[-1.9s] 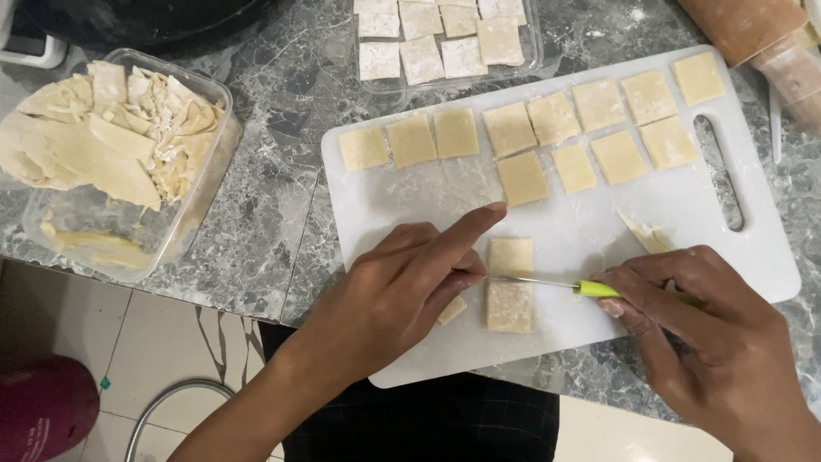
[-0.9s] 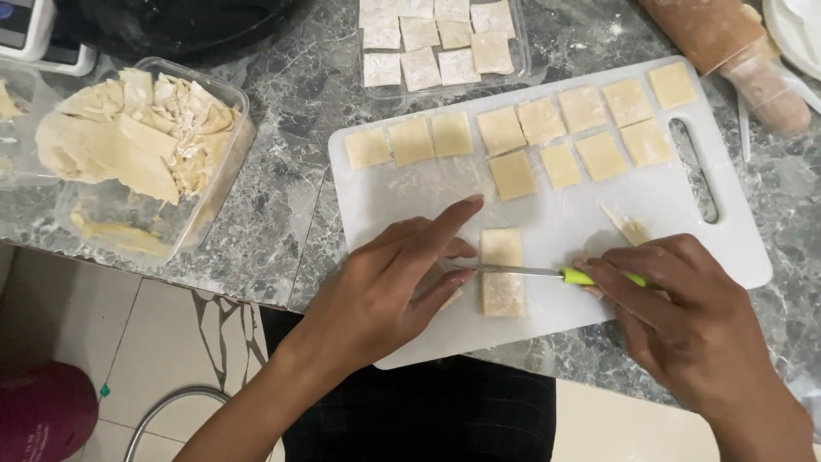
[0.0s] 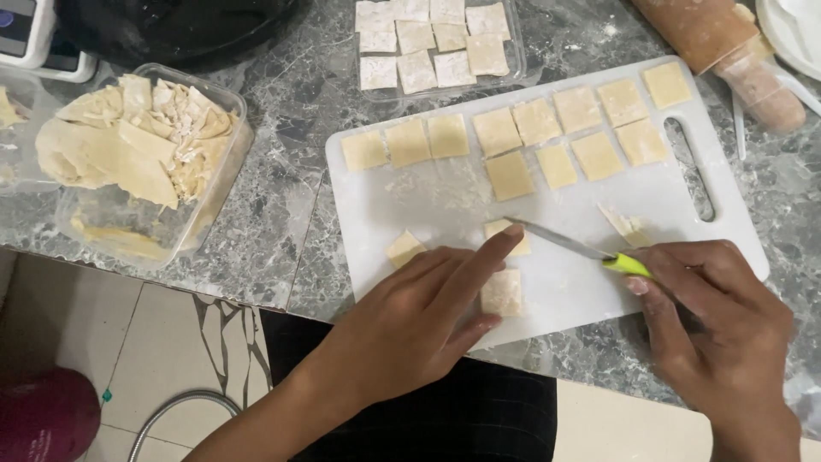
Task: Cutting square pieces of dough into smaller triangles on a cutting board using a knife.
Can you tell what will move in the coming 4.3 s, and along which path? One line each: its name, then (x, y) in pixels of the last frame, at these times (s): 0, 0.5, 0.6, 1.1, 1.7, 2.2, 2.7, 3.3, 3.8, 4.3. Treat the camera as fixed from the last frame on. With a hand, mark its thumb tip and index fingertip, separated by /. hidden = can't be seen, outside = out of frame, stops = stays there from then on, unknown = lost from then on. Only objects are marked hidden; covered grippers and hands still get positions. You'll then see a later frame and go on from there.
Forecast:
green-handled knife: (611, 261) (626, 256) (627, 256) (650, 244) (660, 242) (663, 242) (662, 243) (661, 245) (663, 245) (608, 372)
flour-dusted dough square: (502, 293) (502, 293) (502, 293) (563, 297) (553, 287) stops
small dough square: (508, 237) (508, 237) (508, 237) (508, 237) (508, 237) (508, 237) (508, 237) (508, 237) (510, 241) (503, 258)
plain dough square: hidden hidden hidden hidden (500, 295) (504, 299) (465, 191) stops
left hand: (495, 324)/(511, 237) (493, 320)/(512, 237) (499, 322)/(516, 237) (549, 321)/(606, 243) (496, 323)/(485, 278) (490, 296)/(519, 257) (457, 180)/(466, 130) (472, 224)/(483, 185) (494, 246)/(489, 228) (479, 271)/(521, 218)
right hand: (639, 279)/(641, 254) (655, 275)/(660, 252) (654, 274)/(662, 253) (675, 262)/(678, 241) (678, 258)/(687, 237) (682, 262)/(698, 234) (682, 263)/(697, 236) (681, 263)/(694, 238) (684, 265)/(687, 242) (632, 397)/(641, 383)

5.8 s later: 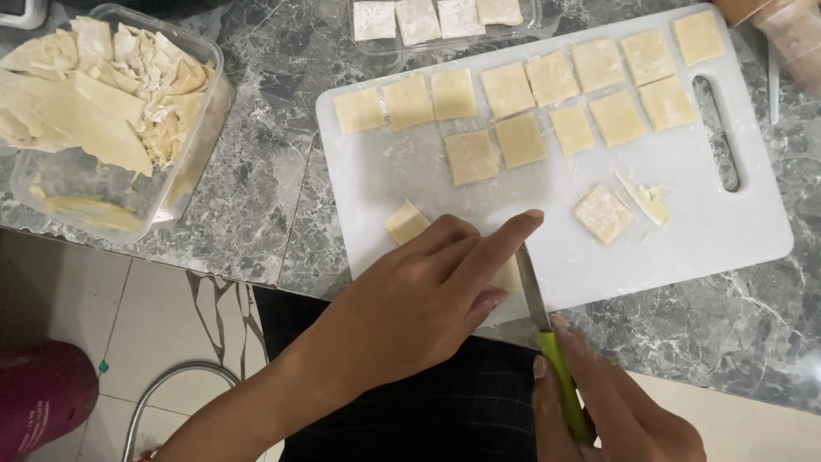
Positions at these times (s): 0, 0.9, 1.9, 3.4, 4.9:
green-handled knife: (545, 334) (536, 337) (627, 319) (628, 284) (607, 306)
small dough square: (508, 275) (508, 277) (419, 151) stops
dough strip: (409, 225) (409, 225) (409, 225) (409, 225) (482, 262)
left hand: (501, 296)/(532, 221) (500, 296)/(529, 216) (467, 253)/(478, 230) (410, 223)/(441, 198) (465, 284)/(465, 268)
right hand: (546, 370)/(549, 327) (538, 366)/(548, 327) (603, 326)/(612, 248) (623, 307)/(648, 266) (601, 325)/(627, 283)

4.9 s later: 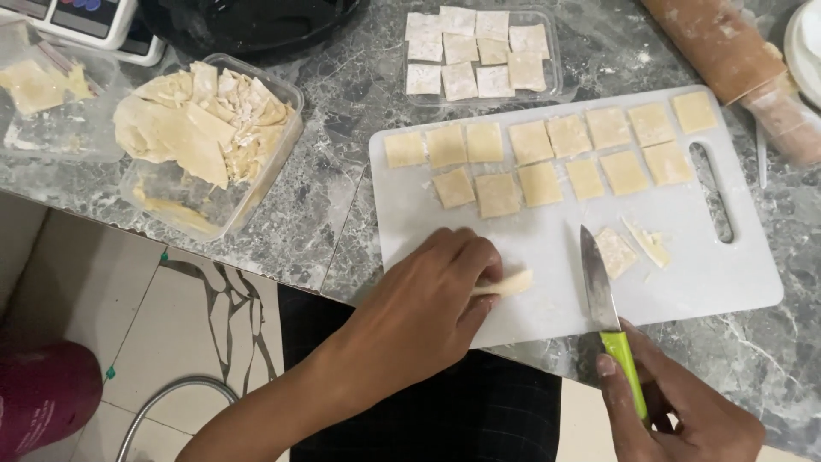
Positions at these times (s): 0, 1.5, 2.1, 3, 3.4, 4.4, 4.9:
green-handled knife: (612, 332) (582, 334) (574, 340) (580, 348) (537, 350) (528, 352) (527, 352)
dough strip: (503, 285) (512, 271) (513, 259) stops
left hand: (487, 303)/(488, 288) (482, 302)/(515, 252) (480, 285)/(494, 255) (488, 309)/(495, 262) (492, 323)/(501, 277) (492, 317)/(502, 264) (487, 316)/(498, 259)
right hand: (606, 349)/(630, 314) (585, 362)/(594, 324) (578, 365)/(584, 329) (583, 373)/(587, 336) (537, 378)/(541, 346) (528, 383)/(534, 344) (529, 380)/(535, 348)

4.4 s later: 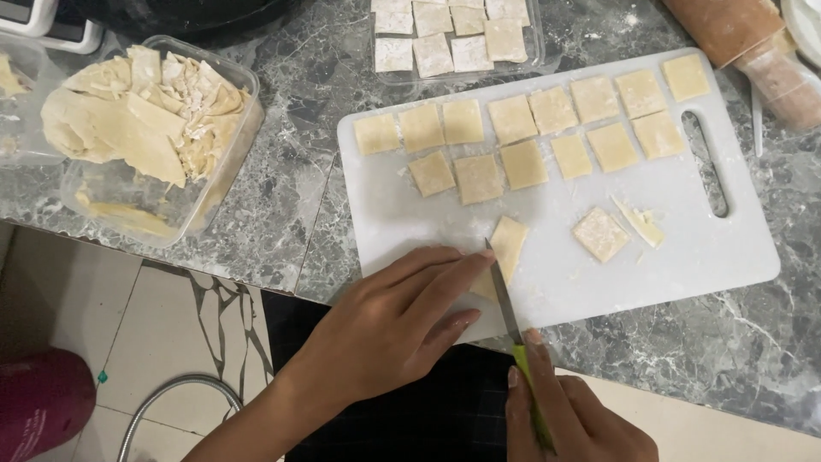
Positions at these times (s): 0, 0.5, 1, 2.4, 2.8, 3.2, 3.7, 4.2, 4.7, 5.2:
green-handled knife: (520, 345) (519, 345) (520, 346) (512, 339) (511, 323) (618, 319) (610, 325) (589, 323) (583, 327) (585, 331)
dough strip: (502, 257) (501, 255) (502, 257) (499, 255) (503, 256) (502, 257) (500, 262) (484, 254) stops
small dough offcut: hidden hidden hidden hidden hidden (477, 285) (468, 263) (447, 222) (421, 222) (420, 215)
left hand: (479, 314)/(487, 258) (474, 313)/(483, 253) (473, 312)/(483, 251) (480, 310)/(477, 239) (480, 313)/(480, 242) (513, 308)/(486, 209) (473, 288)/(478, 167) (429, 245)/(459, 178) (440, 254)/(478, 213) (449, 259)/(476, 226)
right hand: (521, 376)/(525, 338) (521, 373)/(527, 341) (524, 372)/(525, 341) (513, 362)/(520, 327) (506, 351)/(518, 312) (615, 342)/(639, 302) (613, 346)/(627, 309) (593, 348)/(601, 310) (582, 353)/(593, 313) (586, 363)/(589, 317)

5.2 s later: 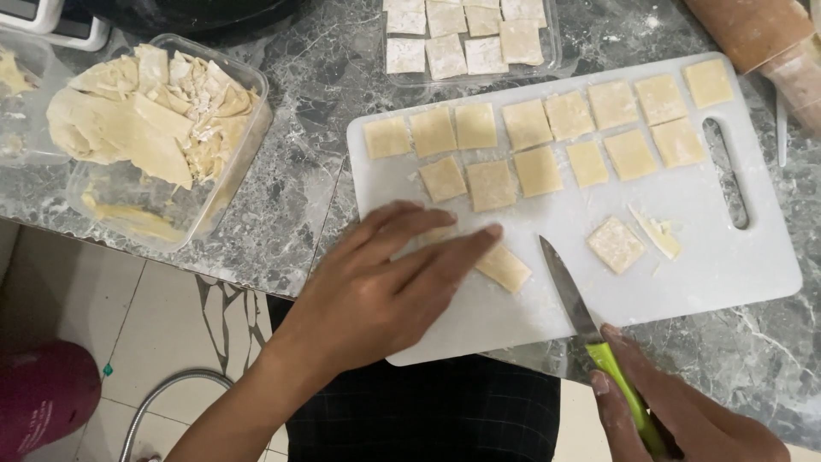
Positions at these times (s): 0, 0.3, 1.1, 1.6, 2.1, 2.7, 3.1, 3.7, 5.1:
green-handled knife: (597, 343) (579, 345) (549, 344) (550, 344) (549, 344) (548, 345) (548, 347) (554, 359) (684, 354)
left hand: (459, 268)/(488, 237) (467, 278)/(487, 226) (468, 281)/(490, 233) (467, 279)/(481, 222) (465, 274)/(468, 212) (465, 275)/(476, 219) (463, 284)/(492, 232) (462, 278)/(493, 232) (451, 216)/(483, 168)
right hand: (597, 376)/(601, 328) (581, 378)/(592, 332) (556, 390)/(559, 334) (554, 387)/(556, 335) (555, 385)/(553, 338) (552, 384)/(550, 334) (556, 383)/(550, 338) (546, 420)/(548, 349) (600, 451)/(607, 358)

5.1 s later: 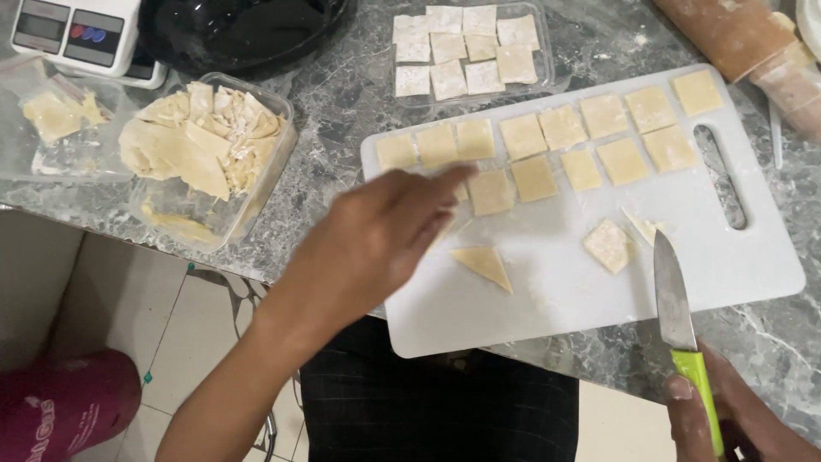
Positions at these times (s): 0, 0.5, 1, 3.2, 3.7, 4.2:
green-handled knife: (686, 352) (684, 354) hidden hidden (689, 349) (655, 332)
small dough square: (458, 191) (458, 191) (440, 202) stops
left hand: (446, 214)/(470, 171) (415, 240)/(473, 206) (414, 248)/(435, 201) (373, 254)/(412, 229) (284, 158)/(274, 160) (176, 124)/(158, 90)
right hand: (603, 447)/(612, 359) (617, 429)/(625, 350) unknown

